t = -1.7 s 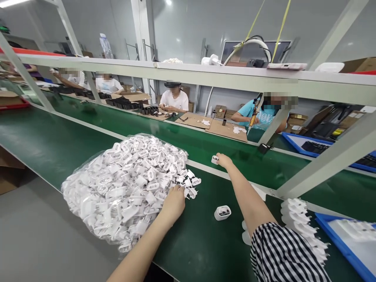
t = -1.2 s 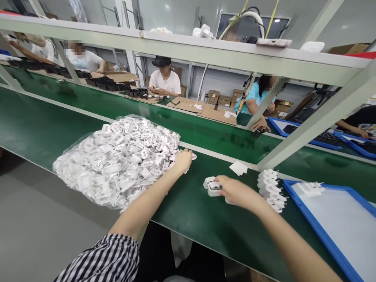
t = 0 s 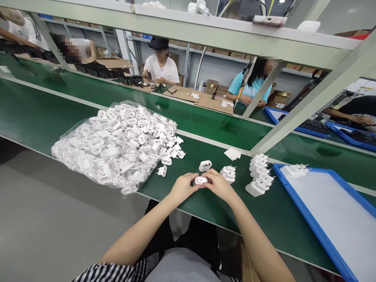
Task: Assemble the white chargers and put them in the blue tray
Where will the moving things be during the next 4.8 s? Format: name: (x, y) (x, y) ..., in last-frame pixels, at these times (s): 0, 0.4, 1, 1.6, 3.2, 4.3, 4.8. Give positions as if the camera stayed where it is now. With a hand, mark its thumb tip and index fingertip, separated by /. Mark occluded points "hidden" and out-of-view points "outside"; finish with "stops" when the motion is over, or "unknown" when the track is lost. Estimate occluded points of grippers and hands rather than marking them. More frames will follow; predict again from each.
white charger body: (201, 183) (201, 183) (200, 183) (214, 188) stops
white charger body: (205, 165) (205, 165) (205, 165) (206, 165) (195, 192) (192, 190) (192, 190)
white pronged plug cap: (201, 180) (201, 180) (200, 179) hidden (215, 183) stops
white pronged plug cap: (162, 171) (162, 171) (162, 171) (202, 172) (195, 189) stops
left hand: (200, 184)/(200, 176) (201, 185)/(196, 182) (193, 187)/(192, 178) (199, 175)/(198, 171) (194, 195)/(194, 186) unknown
right hand: (203, 183)/(201, 178) (204, 183)/(201, 182) (205, 185)/(204, 184) (207, 178)/(208, 165) (196, 193)/(192, 188) unknown

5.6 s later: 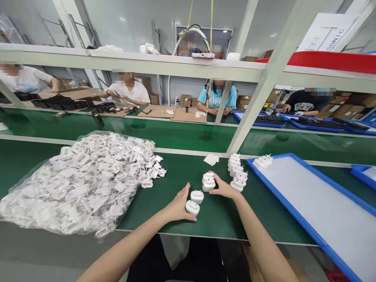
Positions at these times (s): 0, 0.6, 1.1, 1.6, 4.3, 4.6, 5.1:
white charger body: (197, 197) (214, 191) (216, 190) (221, 192) hidden hidden hidden
white charger body: (192, 208) (212, 199) (212, 200) (215, 204) (246, 218) (252, 219) (254, 220)
row of white chargers: (208, 182) (211, 186) (214, 187) (220, 190) (240, 190) (246, 192) (248, 194)
left hand: (196, 221)/(188, 183) (218, 208)/(200, 175) (212, 208)/(205, 170) (217, 209)/(210, 173) (240, 205)/(226, 180) (253, 235)/(233, 190) (254, 232)/(245, 193)
right hand: (210, 192)/(209, 170) (215, 173)/(205, 173) (278, 176)/(267, 173) (253, 181)/(246, 178) (236, 160)/(232, 160) (248, 165)/(239, 167) (247, 163)/(241, 170)

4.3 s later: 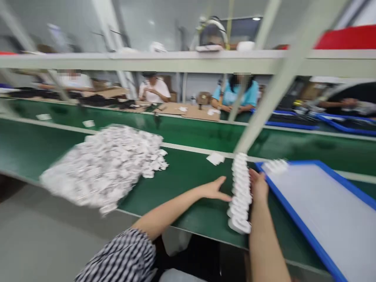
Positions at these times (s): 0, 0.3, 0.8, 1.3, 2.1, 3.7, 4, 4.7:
white charger body: (240, 226) (246, 229) (248, 230) (249, 232) (250, 230) (249, 231) (249, 240) (347, 190)
row of white chargers: (240, 196) (245, 198) (247, 201) (252, 204) (250, 201) (250, 203) (251, 206) (332, 156)
blue tray with white liner: (326, 219) (326, 219) (326, 219) (326, 219) outside (358, 229) stops
left hand: (234, 210)/(225, 182) (246, 246)/(233, 194) (248, 243)/(246, 200) (250, 245)/(251, 202) (250, 241)/(240, 195) (250, 243)/(240, 195) (248, 248)/(244, 199) (332, 216)/(303, 166)
right hand: (241, 163)/(237, 162) (254, 170)/(245, 170) (253, 168)/(246, 174) unknown

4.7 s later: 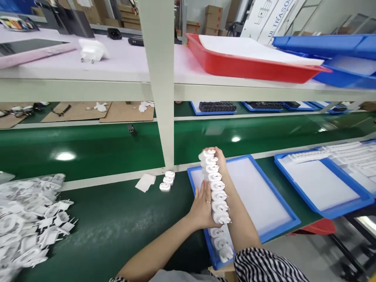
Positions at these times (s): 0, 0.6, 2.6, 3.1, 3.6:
white charger body: (221, 218) (213, 220) hidden hidden hidden
row of white chargers: (216, 186) (205, 194) (201, 191) hidden hidden
trio of white chargers: (167, 181) (167, 181) (169, 181) (165, 197) (160, 216)
left hand: (220, 226)/(206, 184) (218, 232)/(200, 193) (169, 194)/(167, 173) unknown
right hand: (213, 148)/(205, 152) (202, 163)/(196, 167) (176, 170)/(176, 172) unknown

